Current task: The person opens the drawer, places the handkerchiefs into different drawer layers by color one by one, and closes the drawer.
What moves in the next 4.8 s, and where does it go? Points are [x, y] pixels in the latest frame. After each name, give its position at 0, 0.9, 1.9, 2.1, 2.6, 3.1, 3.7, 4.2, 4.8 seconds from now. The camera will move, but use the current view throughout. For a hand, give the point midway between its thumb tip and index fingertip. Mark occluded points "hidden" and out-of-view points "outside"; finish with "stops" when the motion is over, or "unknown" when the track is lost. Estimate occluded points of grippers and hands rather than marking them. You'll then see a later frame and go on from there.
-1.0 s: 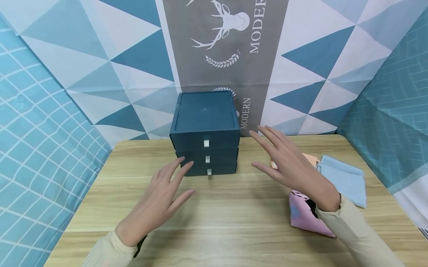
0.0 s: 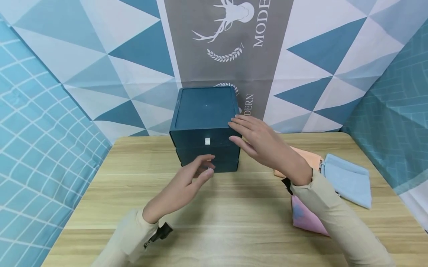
dark teal drawer with white handle: [205, 138] [206, 137] [207, 141] [207, 142] [207, 144] [208, 149] [208, 156] [209, 160] [211, 165]
left hand: [211, 164] [212, 141] [213, 148] [212, 150] [212, 155] [213, 165] [214, 181] [216, 190] [216, 205]
right hand: [226, 133] [228, 126] stops

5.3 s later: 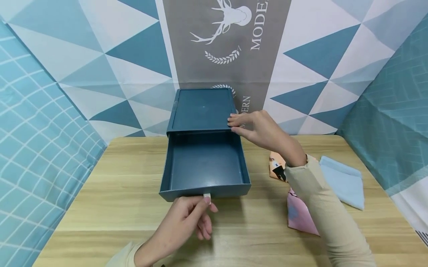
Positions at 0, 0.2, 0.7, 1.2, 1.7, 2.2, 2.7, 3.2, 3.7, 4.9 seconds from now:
orange handkerchief: [276, 162] [276, 162] [276, 162] [276, 162] [276, 162] [276, 162] [293, 159] [287, 156] [285, 155] [281, 157]
right hand: [226, 127] [227, 128] [230, 129] [271, 141] [277, 156] [275, 172] [279, 175] [286, 167] [285, 149] [284, 165]

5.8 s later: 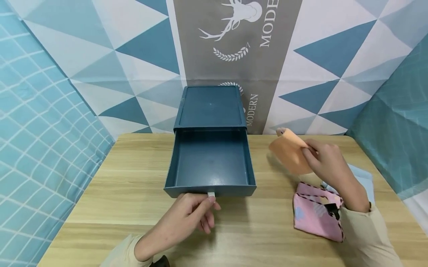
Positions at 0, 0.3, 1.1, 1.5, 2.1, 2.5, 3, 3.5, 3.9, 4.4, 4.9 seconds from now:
dark teal drawer with white handle: [211, 164] [211, 164] [210, 164] [209, 164] [209, 165] [209, 165] [208, 166] [208, 184] stops
orange handkerchief: [291, 152] [288, 151] [287, 142] [280, 128] [250, 105] [214, 114] [208, 141] [210, 154] [207, 155] [214, 153] [214, 153]
right hand: [301, 150] [298, 147] [304, 137] [302, 120] [271, 95] [231, 102] [216, 137] [217, 167] [215, 176] [224, 121] [227, 125]

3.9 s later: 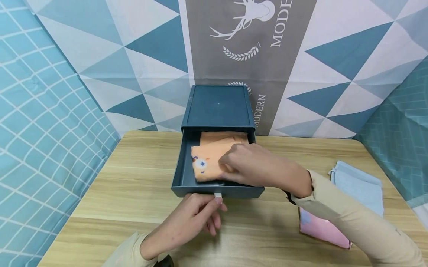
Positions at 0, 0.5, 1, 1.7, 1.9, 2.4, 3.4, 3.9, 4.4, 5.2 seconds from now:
dark teal drawer with white handle: [216, 187] [217, 187] [217, 186] [218, 183] [218, 178] [217, 167] [218, 141] [218, 135] stops
dark teal drawer with white handle: hidden hidden hidden hidden hidden hidden [240, 155] [240, 155] [240, 155] [228, 153]
left hand: [221, 208] [222, 208] [221, 208] [222, 201] [222, 196] [220, 183] [221, 154] [223, 144] [216, 161] [220, 160]
right hand: [223, 176] [234, 121] [236, 125] stops

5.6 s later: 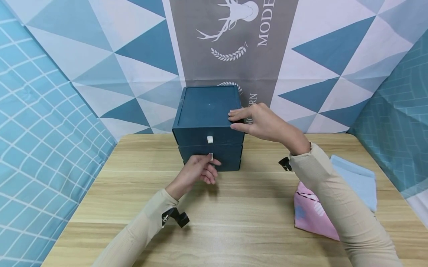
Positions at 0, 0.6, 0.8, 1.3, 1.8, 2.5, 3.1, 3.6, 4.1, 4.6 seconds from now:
dark teal drawer with white handle: [211, 152] [211, 155] [211, 157] [209, 161] [207, 167] [205, 174] [205, 175] [202, 176] [203, 176] [206, 175]
left hand: [212, 161] [212, 165] [212, 168] [212, 179] [210, 192] [209, 209] [211, 213] stops
right hand: [226, 123] [226, 123] [226, 123] [226, 123] [226, 123] [225, 123] [226, 123] [229, 128] [269, 151] [300, 173]

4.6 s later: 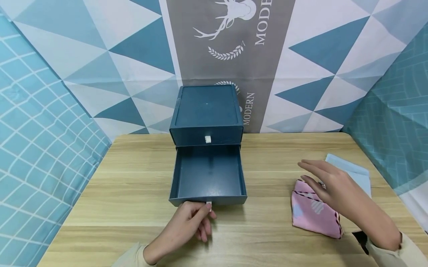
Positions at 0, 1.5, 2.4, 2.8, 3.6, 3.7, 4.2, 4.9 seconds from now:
light blue handkerchief: [353, 174] [345, 175] [344, 173] [343, 173] [345, 169] [345, 168] [338, 166] [327, 163]
right hand: [298, 172] [330, 189] [336, 185] [350, 173] [359, 162] [360, 161] [357, 156] [347, 155]

